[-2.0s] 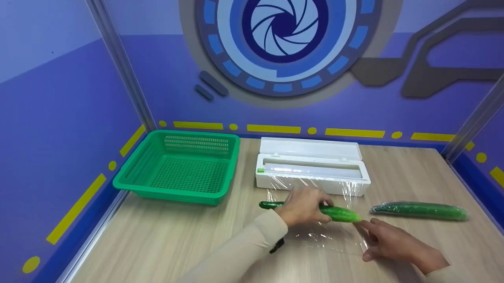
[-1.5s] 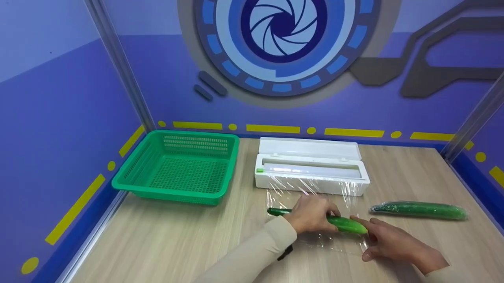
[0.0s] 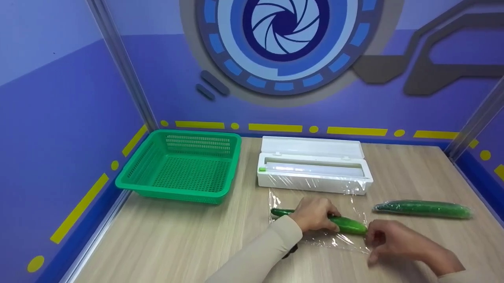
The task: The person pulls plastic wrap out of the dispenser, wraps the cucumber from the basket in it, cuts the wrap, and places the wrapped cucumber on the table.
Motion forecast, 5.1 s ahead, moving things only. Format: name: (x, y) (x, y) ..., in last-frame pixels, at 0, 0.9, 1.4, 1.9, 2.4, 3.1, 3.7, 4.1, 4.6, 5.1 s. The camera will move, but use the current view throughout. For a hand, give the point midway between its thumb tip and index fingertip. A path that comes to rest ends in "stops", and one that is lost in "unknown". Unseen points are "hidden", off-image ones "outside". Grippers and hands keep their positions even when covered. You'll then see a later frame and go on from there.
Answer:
clear plastic wrap sheet: (319, 217) (320, 204) stops
left hand: (342, 226) (341, 226) (341, 225) (342, 225) (343, 226) (342, 224) (293, 241) (277, 232) (282, 234) (282, 219)
right hand: (371, 251) (377, 233) (369, 224) (362, 223) (359, 226) (355, 233) stops

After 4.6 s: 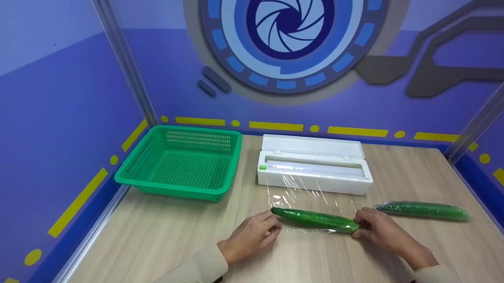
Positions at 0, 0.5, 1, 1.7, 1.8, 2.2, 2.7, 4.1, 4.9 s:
left hand: (282, 232) (281, 217) (281, 208) (280, 209) (280, 206) (275, 204) (270, 205) (280, 217) (281, 212)
right hand: (355, 233) (355, 234) (355, 234) (355, 234) (355, 234) (355, 235) (354, 235) (351, 226) (349, 223)

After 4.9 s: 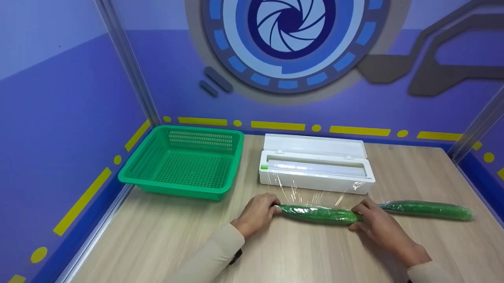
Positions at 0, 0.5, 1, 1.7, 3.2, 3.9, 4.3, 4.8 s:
green cucumber: (317, 215) (316, 213) (316, 210) (316, 209) (316, 202) stops
left hand: (283, 211) (283, 213) (281, 209) (282, 209) (282, 202) (278, 201) (280, 198) (273, 170)
right hand: (351, 222) (351, 217) (350, 215) (350, 217) (350, 209) stops

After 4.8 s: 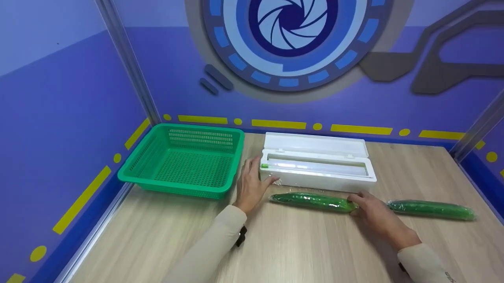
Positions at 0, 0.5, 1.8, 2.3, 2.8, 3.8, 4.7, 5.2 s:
small green slide cutter: (265, 166) (265, 166) (265, 166) (265, 166) (265, 166) (264, 165) (269, 166) (286, 168)
right hand: (351, 210) (351, 210) (346, 202) (316, 180) (295, 169) (268, 169) (275, 168) (290, 170)

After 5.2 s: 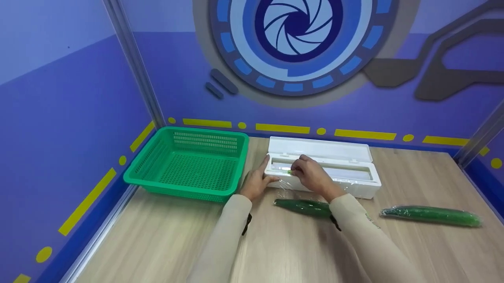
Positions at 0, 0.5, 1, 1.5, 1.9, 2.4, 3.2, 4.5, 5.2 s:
small green slide cutter: (290, 172) (312, 174) (319, 174) (335, 176) (351, 179) (374, 181) stops
left hand: (276, 168) (275, 168) (276, 168) (275, 168) (274, 168) (275, 168) (275, 168) (276, 170) (281, 180)
right hand: (294, 174) (316, 177) (324, 178) (338, 179) (356, 181) (377, 184) (379, 184) (370, 192) (374, 191)

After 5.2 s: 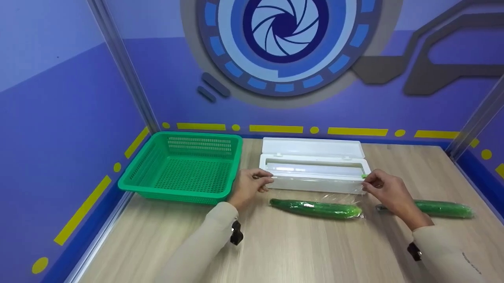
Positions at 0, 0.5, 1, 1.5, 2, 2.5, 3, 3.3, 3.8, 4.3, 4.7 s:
clear plastic wrap sheet: (317, 196) (317, 197) (318, 202) (317, 209) (317, 212) (315, 212) (315, 211) (314, 211) (314, 210) stops
left hand: (275, 180) (274, 185) (276, 198) (274, 213) (273, 222) (275, 221) (274, 213) (276, 204) stops
right hand: (367, 187) (365, 187) (368, 201) (371, 214) (368, 223) (362, 224) (363, 219) (356, 210) (350, 213) stops

